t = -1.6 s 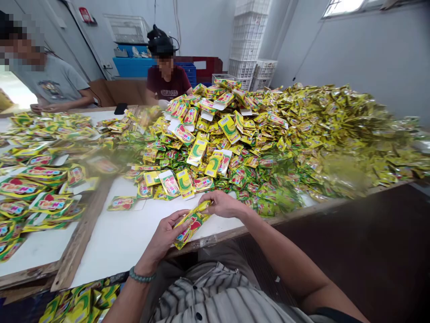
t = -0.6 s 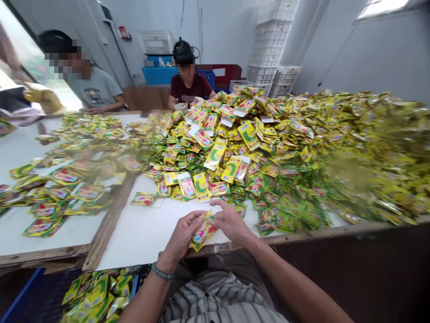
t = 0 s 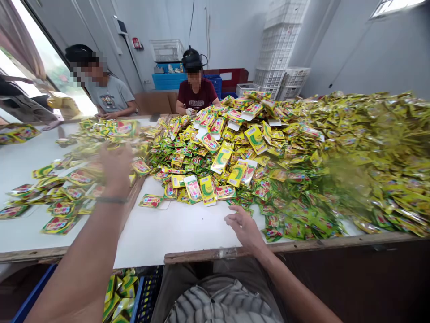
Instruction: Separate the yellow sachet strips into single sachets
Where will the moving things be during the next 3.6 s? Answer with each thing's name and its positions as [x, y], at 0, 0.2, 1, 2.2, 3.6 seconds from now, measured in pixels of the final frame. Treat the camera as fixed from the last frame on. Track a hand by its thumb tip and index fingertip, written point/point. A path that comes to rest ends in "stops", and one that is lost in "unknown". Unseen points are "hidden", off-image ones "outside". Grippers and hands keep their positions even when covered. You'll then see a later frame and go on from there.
yellow watermelon-print carton: [150, 201] [158, 205] [181, 217] [209, 239] [209, 234]
right hand: [227, 219]/[227, 210] [216, 217]/[213, 212] [208, 211]/[205, 206] unknown

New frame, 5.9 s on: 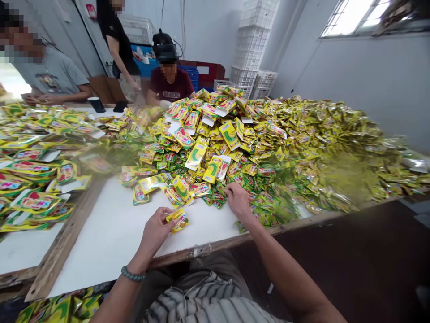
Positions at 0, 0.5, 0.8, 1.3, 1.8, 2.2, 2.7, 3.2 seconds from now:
yellow watermelon-print carton: [173, 196] [173, 196] [173, 196] [173, 196] [173, 196] [172, 196] [166, 211] [166, 211]
yellow watermelon-print carton: [183, 189] [183, 189] [183, 189] [183, 189] [183, 190] [179, 199] [186, 227] [186, 230]
small yellow sachet: [177, 220] [183, 223] [182, 222] [183, 223] [208, 217] [216, 213] [215, 216] [206, 218]
small green sachet: [222, 191] [196, 224] [195, 220] [191, 223] [210, 217] [217, 213] [217, 215] [209, 217]
left hand: [181, 217]/[173, 215] [193, 222]/[187, 214] [191, 224]/[185, 217] [188, 220]/[184, 221] [188, 206]/[191, 190] [176, 194]/[185, 191] [191, 226]/[181, 216] [193, 225]/[192, 222]
right hand: [226, 188]/[225, 192] [197, 215]/[200, 218] [194, 219]/[199, 213] [191, 223]/[195, 209] [207, 218]/[210, 220] [217, 215]/[216, 213] [217, 215]/[217, 213] [207, 214]/[207, 214]

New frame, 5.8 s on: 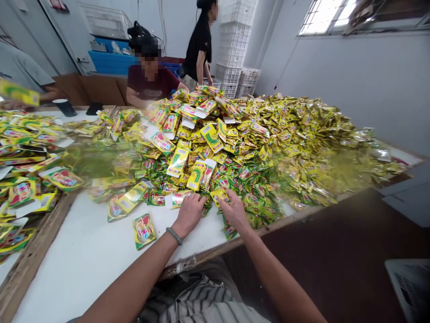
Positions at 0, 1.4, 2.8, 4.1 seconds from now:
yellow watermelon-print carton: [144, 231] [144, 231] [147, 234] [161, 247]
small yellow sachet: [220, 196] [191, 222] [187, 223] [179, 222]
left hand: [201, 204]/[205, 202] [183, 222]/[184, 220] [157, 230]/[142, 227] [172, 238]/[172, 223]
right hand: [219, 197]/[218, 194] [191, 221]/[192, 221] [186, 223]/[187, 217] [179, 223]/[181, 221]

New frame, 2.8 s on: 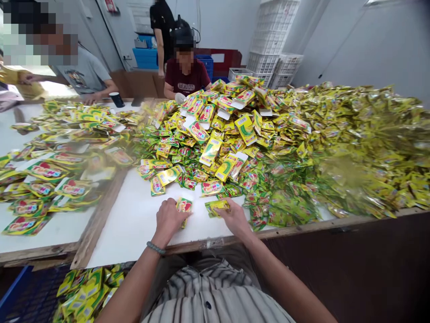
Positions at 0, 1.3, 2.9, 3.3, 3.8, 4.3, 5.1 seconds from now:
yellow watermelon-print carton: [183, 210] [200, 221] hidden hidden hidden hidden hidden
yellow watermelon-print carton: [211, 188] [211, 188] [211, 188] [209, 192] [210, 214] [210, 214] [201, 212]
small yellow sachet: hidden hidden hidden hidden [199, 199] [203, 207] [209, 214]
small green sachet: hidden hidden hidden hidden hidden [231, 206] [217, 213]
left hand: [189, 210]/[176, 205] [205, 217]/[204, 205] unknown
right hand: [216, 207]/[217, 203] [211, 206]/[213, 205] [231, 187]/[226, 184] [210, 197]/[207, 188] [235, 196]/[229, 189] [232, 200]/[232, 201] [219, 212]/[219, 215]

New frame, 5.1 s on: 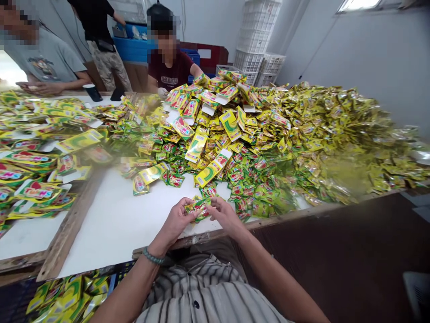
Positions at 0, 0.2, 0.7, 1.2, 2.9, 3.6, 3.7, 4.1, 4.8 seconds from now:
yellow watermelon-print carton: [188, 208] [186, 208] [182, 207] [171, 225] [188, 221] [71, 130] hidden hidden hidden
yellow watermelon-print carton: [208, 174] [208, 174] [208, 174] [208, 174] [208, 174] [208, 174] [207, 175] [178, 193] [167, 218]
small green sachet: [202, 208] [204, 208] [223, 199] [214, 205] hidden hidden hidden hidden hidden
left hand: [204, 211]/[197, 206] [202, 214]/[196, 201] [177, 210]/[187, 204] [175, 224]/[173, 219] [192, 212]/[192, 203] [124, 152]/[80, 137] [151, 166]/[129, 154] [179, 199]/[176, 195] [199, 200]/[196, 200]
right hand: [205, 207]/[205, 210] [204, 210]/[204, 209] [222, 200]/[224, 198] [213, 204]/[213, 204] [201, 209]/[197, 205] [213, 171]/[222, 159] [214, 172]/[221, 159] [199, 169]/[200, 166] [200, 201]/[198, 202]

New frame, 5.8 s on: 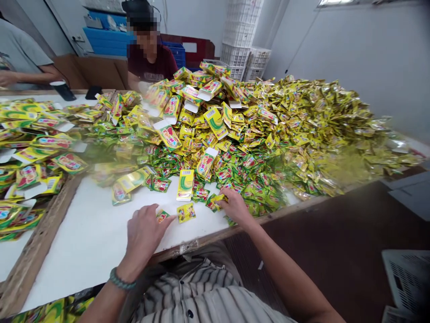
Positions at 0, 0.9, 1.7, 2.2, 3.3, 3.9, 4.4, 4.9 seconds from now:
yellow watermelon-print carton: [159, 219] [163, 235] [159, 241] [162, 239] hidden hidden hidden hidden
small yellow sachet: [218, 201] [184, 209] hidden hidden hidden hidden hidden hidden
small yellow sachet: [186, 213] [186, 213] [186, 213] [186, 213] [186, 213] [187, 209] [173, 223] [174, 228]
small green sachet: hidden hidden hidden hidden hidden [205, 201] [193, 214] [188, 225]
left hand: [175, 215]/[165, 209] [171, 229]/[172, 217] [172, 229]/[176, 218] [174, 231]/[175, 216] unknown
right hand: [217, 200]/[218, 199] [179, 213]/[184, 208] [182, 219]/[179, 213] [178, 220]/[187, 208] [188, 211]/[190, 198] [203, 201]/[206, 197] [194, 211]/[194, 208] [188, 222]/[182, 211]

